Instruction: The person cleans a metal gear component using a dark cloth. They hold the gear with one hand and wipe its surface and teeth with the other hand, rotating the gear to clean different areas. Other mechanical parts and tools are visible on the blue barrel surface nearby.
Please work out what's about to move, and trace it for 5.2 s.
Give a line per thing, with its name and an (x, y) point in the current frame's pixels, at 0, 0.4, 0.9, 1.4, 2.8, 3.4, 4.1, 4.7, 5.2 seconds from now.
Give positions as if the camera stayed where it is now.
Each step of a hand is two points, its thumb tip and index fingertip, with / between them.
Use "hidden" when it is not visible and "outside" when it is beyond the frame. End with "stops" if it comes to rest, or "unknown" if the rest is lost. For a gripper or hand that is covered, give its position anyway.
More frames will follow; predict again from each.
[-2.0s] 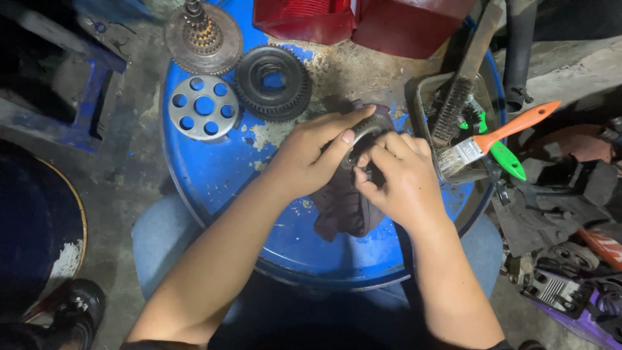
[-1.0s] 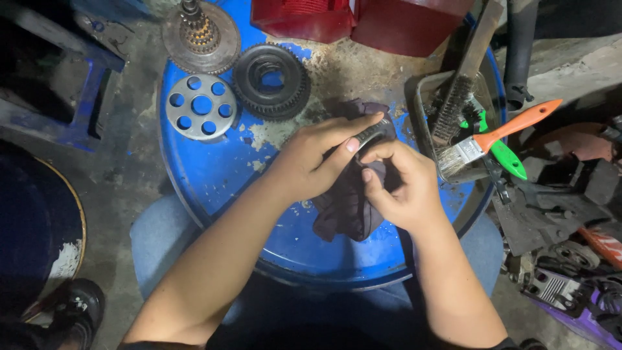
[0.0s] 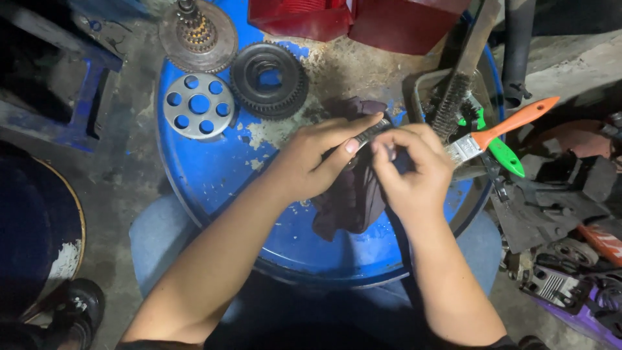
right hand: (376, 142)/(376, 142) (381, 138)/(383, 139) (383, 139)/(384, 141) (382, 141)/(384, 143) (384, 145)/(379, 147) (365, 149)/(370, 151) (365, 148)/(370, 148) (375, 144)/(380, 143) (383, 138)/(388, 139)

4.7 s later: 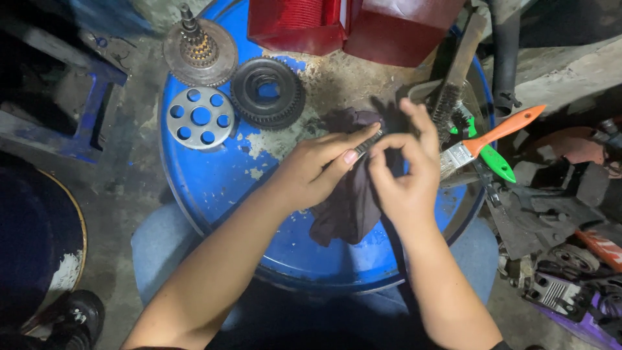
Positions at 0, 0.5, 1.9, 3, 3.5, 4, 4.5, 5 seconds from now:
right hand: (372, 149)/(377, 149) (380, 144)/(385, 145) (357, 154)/(363, 158) (357, 155)/(363, 156) (368, 147)/(373, 149) (377, 142)/(381, 143) (360, 154)/(366, 157) (342, 164)/(348, 164)

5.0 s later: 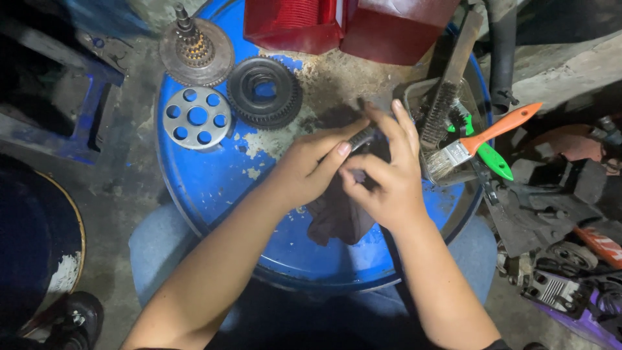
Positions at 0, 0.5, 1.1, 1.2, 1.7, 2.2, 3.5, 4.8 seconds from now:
left hand: (347, 143)/(366, 132) (338, 135)/(354, 119) (340, 133)/(359, 118) (342, 133)/(359, 118) (342, 132)/(363, 114) (342, 137)/(366, 117) (346, 147)/(372, 120) (343, 140)/(365, 119)
right hand: (339, 162)/(345, 163) (350, 165)/(359, 164) (358, 178)/(369, 163) (359, 175)/(367, 164) (367, 167)/(372, 157) (380, 141)/(388, 141) (373, 146)/(378, 145) (369, 155)/(375, 158)

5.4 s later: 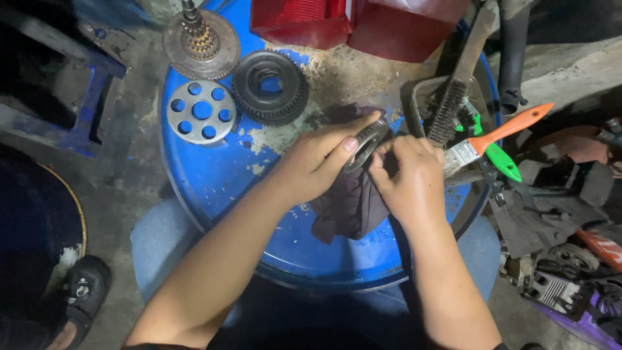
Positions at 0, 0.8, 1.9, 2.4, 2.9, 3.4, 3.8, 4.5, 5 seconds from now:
right hand: (376, 156)/(382, 156) (374, 147)/(383, 138) (353, 170)/(354, 164) (359, 158)/(362, 155) (358, 150)/(370, 149) (363, 149)/(375, 144) (364, 147)/(376, 146) (362, 153)/(365, 150) (353, 158)/(360, 155)

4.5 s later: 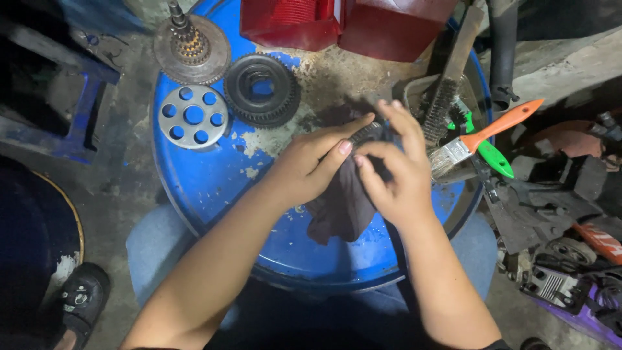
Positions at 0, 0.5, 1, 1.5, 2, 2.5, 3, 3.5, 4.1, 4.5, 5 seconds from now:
right hand: (355, 152)/(358, 149) (346, 158)/(353, 155) (360, 150)/(369, 152) (345, 165)/(353, 156) (368, 149)/(367, 150) (350, 162)/(350, 159) (363, 158)/(354, 155) (362, 153)/(371, 142) (357, 158)/(362, 154) (334, 177)/(343, 175) (337, 171)/(344, 173)

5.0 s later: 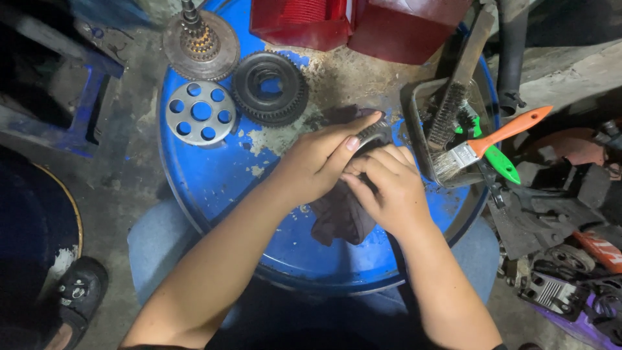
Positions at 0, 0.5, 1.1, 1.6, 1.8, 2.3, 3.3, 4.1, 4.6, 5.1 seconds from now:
right hand: (343, 170)/(349, 172) (353, 171)/(360, 169) (362, 173)/(374, 172) (345, 174)/(355, 175) (363, 157)/(368, 159) (378, 149)/(381, 152) (372, 153)/(381, 150) (386, 146)/(388, 148) (385, 148)/(388, 149) (373, 156)/(375, 158)

